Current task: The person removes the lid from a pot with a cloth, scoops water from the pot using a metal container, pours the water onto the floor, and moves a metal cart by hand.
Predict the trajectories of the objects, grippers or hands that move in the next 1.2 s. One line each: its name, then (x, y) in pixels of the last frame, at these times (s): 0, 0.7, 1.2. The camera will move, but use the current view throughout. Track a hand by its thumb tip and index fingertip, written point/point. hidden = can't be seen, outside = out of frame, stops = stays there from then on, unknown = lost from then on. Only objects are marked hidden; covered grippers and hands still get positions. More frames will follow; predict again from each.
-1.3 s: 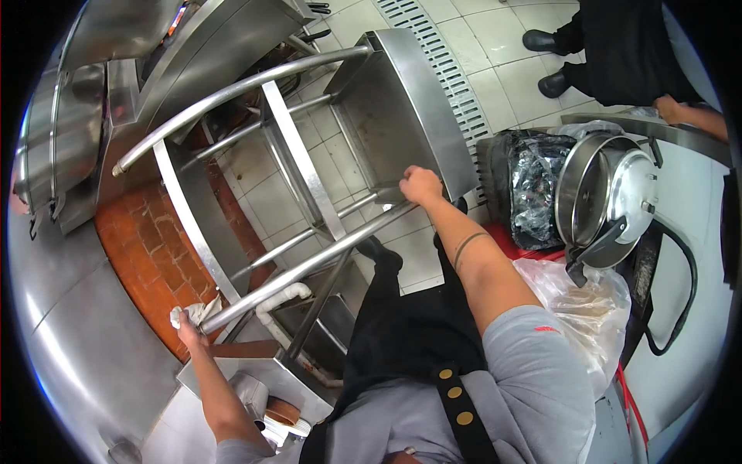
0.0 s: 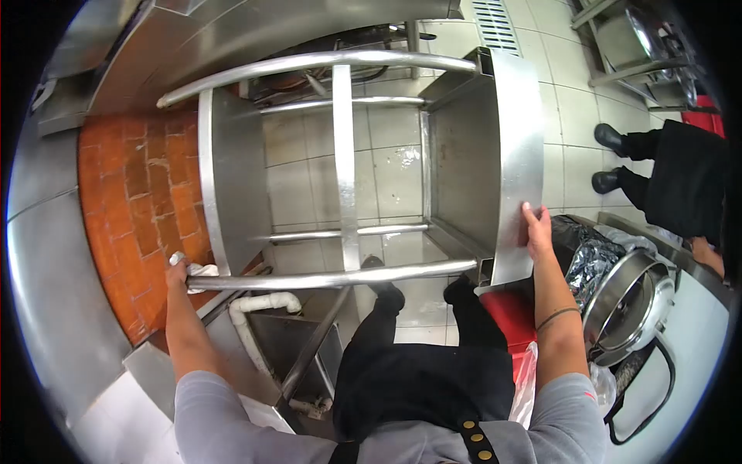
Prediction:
stainless steel shelf cart: (345, 168) (324, 163) (303, 167)
white cloth: (192, 269) (192, 257) (189, 241)
left hand: (186, 261)/(179, 258) (183, 250)/(188, 253) (181, 233)/(180, 236)
right hand: (525, 205)/(534, 204) (515, 192)/(524, 213) (494, 193)/(505, 213)

